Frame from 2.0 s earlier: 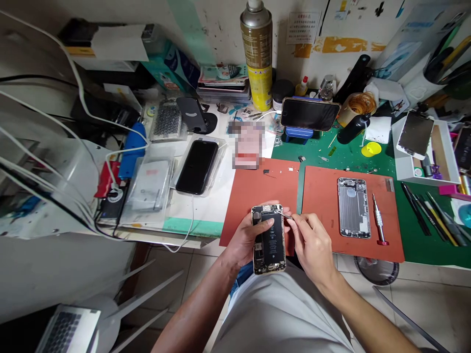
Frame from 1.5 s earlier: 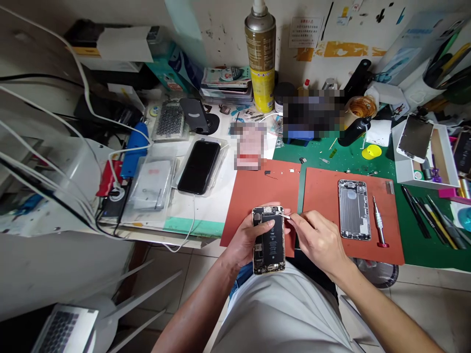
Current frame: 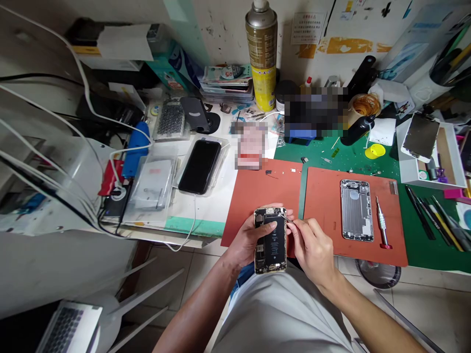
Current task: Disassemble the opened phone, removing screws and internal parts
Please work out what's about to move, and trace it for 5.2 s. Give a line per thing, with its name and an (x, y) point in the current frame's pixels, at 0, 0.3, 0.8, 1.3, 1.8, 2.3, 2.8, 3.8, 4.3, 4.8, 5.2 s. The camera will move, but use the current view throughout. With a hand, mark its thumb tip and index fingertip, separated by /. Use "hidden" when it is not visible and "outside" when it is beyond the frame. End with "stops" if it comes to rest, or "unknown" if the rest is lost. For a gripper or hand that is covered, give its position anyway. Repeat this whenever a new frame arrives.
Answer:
opened phone with exposed battery: (270, 240) (271, 240) (270, 254) (274, 261) (275, 262) (275, 264) (273, 267) (273, 275) stops
metal tweezers: (291, 223) (291, 223) (297, 240) (304, 245) (304, 245) (306, 245) (305, 247) (306, 249) (305, 249) (309, 251) (309, 251)
left hand: (277, 223)/(280, 206) (277, 223)/(280, 207) (281, 232)/(281, 212) (286, 236)/(281, 219) (287, 237)/(281, 221) (287, 237)/(282, 221) (287, 241)/(282, 224) (287, 246)/(282, 229) stops
right hand: (295, 227)/(290, 223) (296, 227)/(289, 223) (294, 236)/(290, 247) (298, 239)/(293, 251) (299, 238)/(294, 252) (300, 238)/(293, 248) (299, 245)/(293, 249) (303, 249)/(293, 253) (303, 246)/(294, 256) stops

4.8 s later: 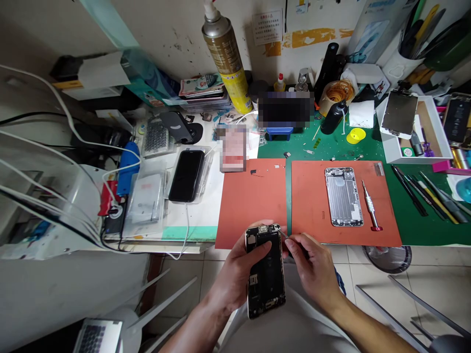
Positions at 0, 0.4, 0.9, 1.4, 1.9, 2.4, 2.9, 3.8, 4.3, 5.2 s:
opened phone with exposed battery: (265, 270) (266, 270) (264, 270) (263, 251) (262, 222) (260, 226) (260, 226) (260, 226) (260, 226) (263, 217)
metal tweezers: (296, 243) (296, 243) (307, 228) (303, 235) (304, 229) (288, 235) (299, 255) (333, 244) (362, 240) (369, 205)
tiny metal phone part: hidden hidden (294, 214) (288, 223) (289, 215) (282, 222) hidden hidden hidden hidden
left hand: (271, 241)/(269, 225) (272, 241)/(269, 225) (271, 242)/(269, 226) (267, 226)/(262, 209) (263, 205)/(254, 188) (288, 225)/(283, 229) (236, 207)/(237, 220) (359, 133)/(354, 141) (358, 131)/(360, 133) (271, 219)/(247, 203)
right hand: (290, 240)/(284, 250) (291, 239)/(286, 248) (306, 231)/(299, 236) (299, 236)/(294, 238) (298, 228)/(292, 238) (290, 232)/(290, 251) (303, 257)/(307, 279) (340, 246)/(330, 265) (367, 242)/(349, 250) (364, 210)/(364, 204)

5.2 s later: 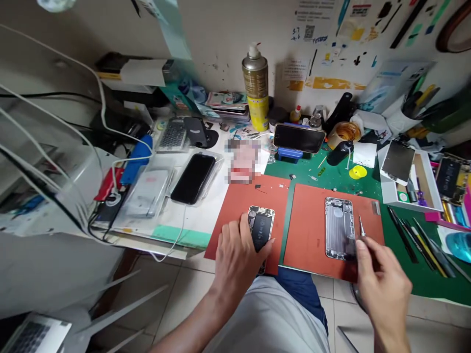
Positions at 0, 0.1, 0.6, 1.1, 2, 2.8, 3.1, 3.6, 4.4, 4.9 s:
metal tweezers: (364, 242) (336, 249) (292, 245) (286, 239) (285, 237) stops
left hand: (267, 237)/(247, 216) (266, 238)/(250, 216) (256, 241)/(256, 222) stops
right hand: (359, 246)/(359, 239) (334, 251)/(333, 244) (295, 255)/(291, 247) (293, 250)/(288, 241) (296, 249)/(288, 240) (294, 246)/(287, 239) stops

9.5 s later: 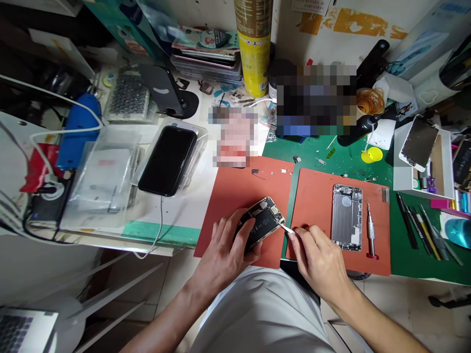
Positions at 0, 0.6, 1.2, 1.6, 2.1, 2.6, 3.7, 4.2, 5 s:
right hand: (294, 237)/(294, 233) (294, 238)/(293, 236) (294, 238)/(293, 235) (296, 236)/(295, 234) (299, 234)/(296, 229) (301, 234)/(296, 229) (307, 241)/(299, 231) (304, 240)/(298, 232) (306, 237)/(297, 230)

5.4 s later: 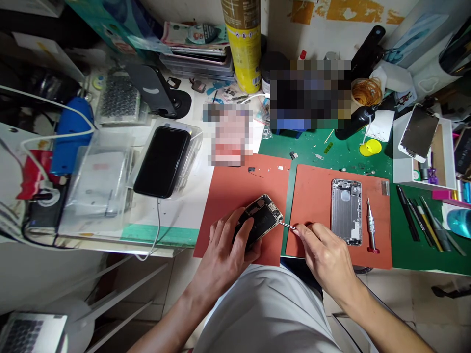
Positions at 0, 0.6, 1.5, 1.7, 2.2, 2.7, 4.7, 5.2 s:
opened phone with exposed battery: (258, 222) (257, 221) (257, 222) (258, 222) (257, 222) (257, 222) hidden (258, 236)
left hand: (250, 237)/(255, 220) (250, 237)/(254, 220) (251, 237)/(255, 221) (251, 238)/(255, 222) (251, 237)/(254, 221) (250, 238)/(255, 221) (386, 155)/(378, 149) (387, 149)/(372, 152)

